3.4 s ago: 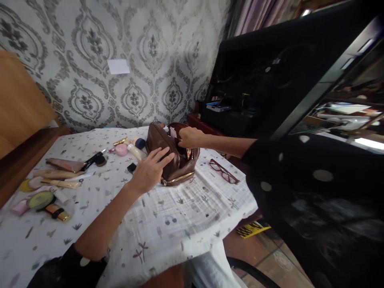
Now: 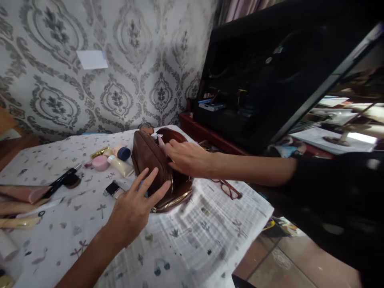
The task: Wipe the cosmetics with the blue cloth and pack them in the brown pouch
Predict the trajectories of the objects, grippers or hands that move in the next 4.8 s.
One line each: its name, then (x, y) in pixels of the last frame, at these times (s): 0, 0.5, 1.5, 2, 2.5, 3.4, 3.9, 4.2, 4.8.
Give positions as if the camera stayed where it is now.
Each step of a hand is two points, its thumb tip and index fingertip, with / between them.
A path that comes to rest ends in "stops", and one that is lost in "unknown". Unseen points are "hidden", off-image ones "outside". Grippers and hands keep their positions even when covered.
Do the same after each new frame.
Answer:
brown leather pouch: (161, 170) (167, 173) (166, 171) (166, 172) (165, 172) (168, 165) (168, 175) (165, 174) (164, 172)
blue cloth: (143, 190) (148, 193) (148, 194) (148, 193) (150, 182) (154, 168) (147, 185) (148, 184) (151, 184)
pale pink tube: (161, 143) (166, 143) (175, 141) (177, 138) (176, 150) (189, 150) stops
left hand: (141, 195)/(168, 181) (146, 194)/(169, 181) (145, 194)/(169, 180) (146, 194)/(169, 181) (156, 183)/(170, 177) (177, 185)/(173, 189) (170, 175)/(163, 172) unknown
right hand: (170, 160)/(168, 154) (163, 140)/(163, 133) (178, 161)/(170, 159) (172, 158)/(169, 155) (173, 146)/(170, 145) (169, 147)/(164, 149) (166, 149)/(159, 142) (163, 151)/(156, 138) (166, 142)/(160, 139)

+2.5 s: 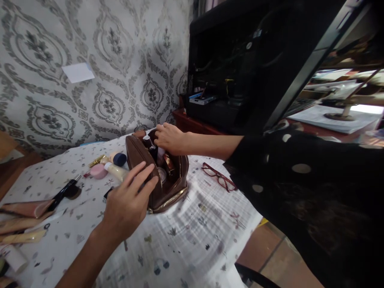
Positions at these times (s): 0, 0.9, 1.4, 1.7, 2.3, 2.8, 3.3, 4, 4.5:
blue cloth: (142, 186) (146, 171) (140, 188) (142, 187) (145, 187) (148, 186) (139, 156) (156, 157) (152, 155)
pale pink tube: (161, 151) (169, 151) stops
left hand: (144, 186)/(159, 178) (169, 185)/(167, 189) (162, 176)/(155, 174) unknown
right hand: (163, 147)/(160, 146) (159, 148)/(156, 151) (157, 151)/(150, 145) (155, 152)/(146, 141) (156, 144)/(151, 142) (155, 143)/(153, 144) (157, 137)/(152, 137) (172, 140)/(159, 130) (170, 145)/(159, 139)

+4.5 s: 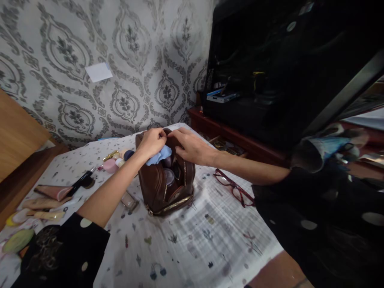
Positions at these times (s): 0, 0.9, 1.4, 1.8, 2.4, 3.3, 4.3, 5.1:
brown leather pouch: (167, 174) (167, 174) (165, 174) (164, 174) (163, 174) (162, 170) (159, 170) (156, 175)
blue cloth: (159, 156) (142, 161) (130, 164) (118, 189) (128, 203) hidden hidden hidden
right hand: (178, 147)/(168, 139) (173, 147)/(167, 140) (173, 149)/(173, 149) unknown

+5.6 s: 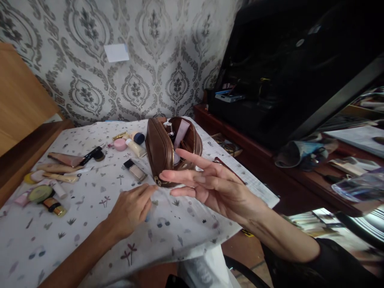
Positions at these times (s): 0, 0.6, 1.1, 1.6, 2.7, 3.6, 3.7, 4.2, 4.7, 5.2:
blue cloth: (148, 216) (128, 173) (126, 177) (116, 176) (113, 187) (118, 192) stops
foundation bottle with black cap: (135, 170) (135, 170) (133, 171) (127, 178) (122, 199) stops
left hand: (148, 194)/(158, 189) (124, 160)/(127, 158) (125, 164)/(127, 161) (117, 157)/(121, 166) (125, 168)/(118, 175) (134, 176)/(133, 175) (133, 175)/(132, 175) (132, 176)/(131, 174) (131, 176)/(130, 174) (130, 172)/(131, 174)
right hand: (194, 177)/(173, 151) (142, 190)/(135, 175) (140, 182)/(132, 165) (129, 178)/(131, 166) (134, 173)/(130, 152) (129, 192)/(125, 153) (128, 193)/(123, 154) (132, 191)/(124, 153) (134, 190)/(125, 153) (135, 189)/(125, 154)

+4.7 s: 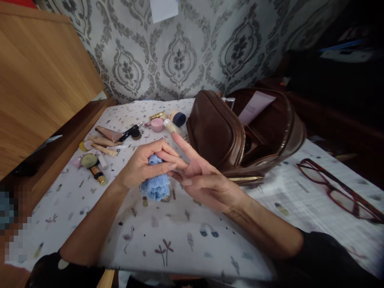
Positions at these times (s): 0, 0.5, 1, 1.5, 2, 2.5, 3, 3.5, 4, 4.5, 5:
blue cloth: (156, 182) (157, 181) (156, 171) (150, 167) (155, 166) (160, 169) (160, 165) (177, 179) (174, 173) (170, 170) (184, 183)
foundation bottle with black cap: (163, 192) (163, 192) (163, 192) (161, 182) (167, 173) (173, 163) (172, 170) (171, 157) (179, 173) (183, 177) (178, 160)
left hand: (178, 164)/(175, 161) (177, 159)/(176, 161) (169, 147)/(167, 148) (165, 140)/(159, 143) (163, 143)/(171, 153) (172, 177)/(178, 140) (166, 145)/(165, 149) (177, 159)/(177, 154) (172, 155)/(172, 148) (168, 152)/(168, 145) (182, 167)/(186, 158)
right hand: (181, 185)/(169, 132) (182, 183)/(169, 133) (174, 173)/(169, 143) (157, 192)/(155, 173) (158, 189)/(161, 172) (173, 170)/(165, 158) (172, 170)/(165, 169) (175, 161)/(172, 157) (174, 164)/(174, 163) (175, 162)/(174, 167) (179, 155)/(177, 161)

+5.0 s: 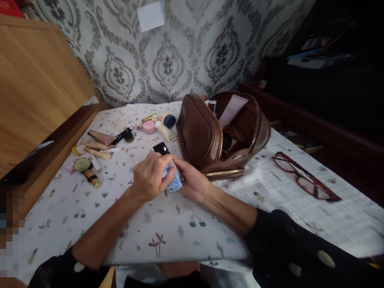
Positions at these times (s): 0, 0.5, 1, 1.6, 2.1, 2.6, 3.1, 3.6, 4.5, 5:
blue cloth: (172, 178) (163, 172) (160, 189) (167, 188) (219, 209) (218, 205) (218, 204) (215, 207) (212, 209) (211, 208)
foundation bottle with black cap: (166, 158) (172, 160) (170, 154) (184, 169) (272, 157) (260, 122) (241, 136) (239, 137) (234, 137) (230, 137)
left hand: (170, 164)/(173, 156) (165, 155)/(160, 154) (174, 175)/(173, 168) (174, 177)/(173, 170) (237, 189)/(226, 160) (226, 184)/(233, 164) (223, 183)/(232, 163) (221, 186)/(231, 162) (219, 187)/(230, 164) (218, 187)/(231, 163)
right hand: (168, 154)/(166, 160) (170, 152)/(167, 156) (165, 160)/(163, 160) (179, 179)/(174, 163) (270, 171)/(257, 147) (253, 131)/(245, 118) (237, 144)/(236, 138) (236, 145)/(240, 139) (239, 148)/(237, 141) (248, 138)/(245, 143)

